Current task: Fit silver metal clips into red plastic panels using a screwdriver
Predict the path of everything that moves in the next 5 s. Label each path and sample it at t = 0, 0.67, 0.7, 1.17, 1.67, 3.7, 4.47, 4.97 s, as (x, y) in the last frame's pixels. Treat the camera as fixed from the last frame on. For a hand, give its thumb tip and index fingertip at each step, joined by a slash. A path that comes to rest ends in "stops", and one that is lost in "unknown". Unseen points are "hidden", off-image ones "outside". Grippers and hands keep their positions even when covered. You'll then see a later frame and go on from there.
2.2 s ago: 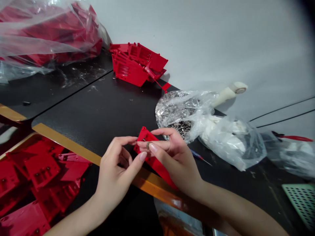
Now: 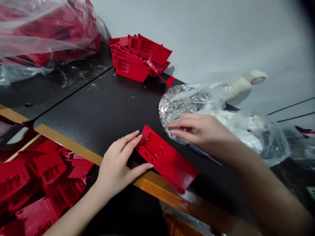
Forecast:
red plastic panel: (166, 159) (172, 167) (172, 167) (173, 167) (168, 165) (165, 166) (165, 158) (161, 164)
purple-handled screwdriver: (203, 153) (199, 152) (199, 152) (256, 180) (181, 153) hidden hidden hidden
left hand: (151, 164)/(143, 137) (148, 178)/(145, 168) (146, 177)/(143, 166) (155, 180)/(151, 149) (154, 181)/(149, 148) (153, 174)/(150, 150) (146, 168)/(151, 149) (151, 177)/(151, 152)
right hand: (172, 131)/(168, 129) (198, 154)/(197, 150) (199, 154)/(197, 150) (261, 147)/(263, 163) (167, 141)/(179, 158) unknown

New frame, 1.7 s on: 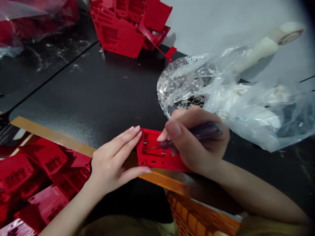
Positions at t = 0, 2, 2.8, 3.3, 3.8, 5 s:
red plastic panel: (166, 152) (163, 154) (163, 144) (159, 150) (166, 151) (161, 150)
purple-handled screwdriver: (180, 140) hidden hidden hidden (181, 123) hidden
left hand: (151, 170)/(143, 134) (150, 162)/(145, 136) (141, 157)/(146, 136) (148, 165)/(147, 139) (150, 162)/(146, 136) (152, 168)/(147, 139)

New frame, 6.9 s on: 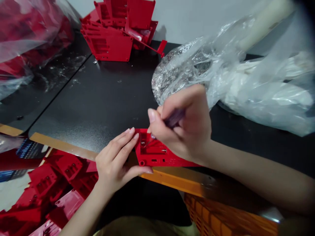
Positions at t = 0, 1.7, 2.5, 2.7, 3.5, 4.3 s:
purple-handled screwdriver: (167, 124) (157, 122) (170, 121) (171, 121) (171, 126) (169, 124)
right hand: (142, 115)/(146, 112) (150, 129)/(146, 123) (142, 127)/(159, 132) (145, 127)/(161, 128) (140, 134)/(164, 134) (143, 129)/(161, 131)

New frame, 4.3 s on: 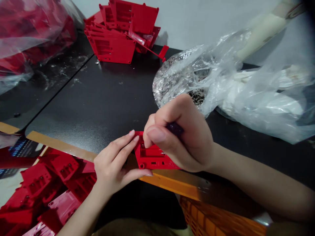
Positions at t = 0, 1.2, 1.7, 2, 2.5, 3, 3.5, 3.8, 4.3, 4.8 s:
red plastic panel: (164, 155) (173, 151) (172, 151) (171, 151) (171, 153) (170, 153) (169, 152) (168, 152) (172, 154) (168, 149)
purple-handled screwdriver: (172, 129) (160, 113) (162, 111) (160, 112) (159, 116) (163, 122) (167, 122) (167, 124) (165, 124) (217, 144)
left hand: (151, 171)/(139, 139) (152, 171)/(139, 139) (152, 173)/(137, 139) (151, 172)/(136, 139) (153, 173)/(138, 139) (152, 172)/(137, 141) (151, 170)/(138, 140) (149, 166)/(138, 140) (152, 171)/(138, 141) (145, 142)/(134, 143)
right hand: (148, 134)/(164, 135) (150, 102)/(159, 104) (144, 104)/(160, 107) (141, 108)/(155, 103) (139, 115)/(149, 117) (140, 117)/(158, 127) (147, 113)/(162, 126) (144, 116)/(162, 125) (140, 118)/(155, 129) (183, 124)/(189, 124)

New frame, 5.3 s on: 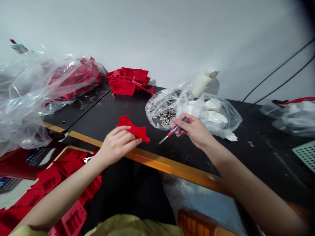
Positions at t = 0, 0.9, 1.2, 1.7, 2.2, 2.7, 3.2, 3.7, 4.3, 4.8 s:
purple-handled screwdriver: (174, 130) (157, 133) (147, 135) (143, 138) stops
left hand: (136, 140)/(140, 140) (133, 145)/(130, 130) (131, 145)/(128, 126) (132, 146)/(130, 129) (132, 145)/(130, 130) (131, 144)/(130, 130) (130, 143)/(130, 128) (129, 146)/(130, 129) (132, 143)/(130, 131) (132, 143)/(130, 133)
right hand: (172, 119)/(179, 124) (156, 134)/(156, 134) (144, 137)/(141, 137) (143, 138)/(140, 140) (141, 139)/(141, 141) (142, 141)/(144, 143) (142, 141)/(143, 142) (141, 140)/(143, 143) stops

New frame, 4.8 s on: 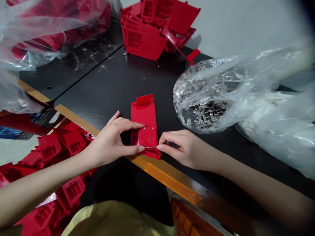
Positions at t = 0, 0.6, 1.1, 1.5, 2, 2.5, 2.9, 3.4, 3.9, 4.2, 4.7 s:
purple-handled screwdriver: (166, 146) (166, 144) (177, 150) (170, 149) (173, 148) (175, 145) (172, 146) (192, 161) (205, 132) (162, 138) (130, 140)
left hand: (145, 149)/(144, 128) (143, 145)/(143, 129) (151, 144)/(155, 122) (153, 143)/(156, 127) (153, 146)/(151, 129) (153, 144)/(151, 130) (154, 145)/(151, 128) (132, 162)/(138, 152) (132, 147)/(140, 148) stops
right hand: (157, 145)/(162, 149) (156, 144)/(165, 151) (172, 152)/(165, 150) (169, 151)/(163, 149) (168, 148)/(165, 149) (165, 146)/(166, 153) (163, 148)/(171, 149) (195, 143)/(194, 144) (238, 95)/(238, 131) unknown

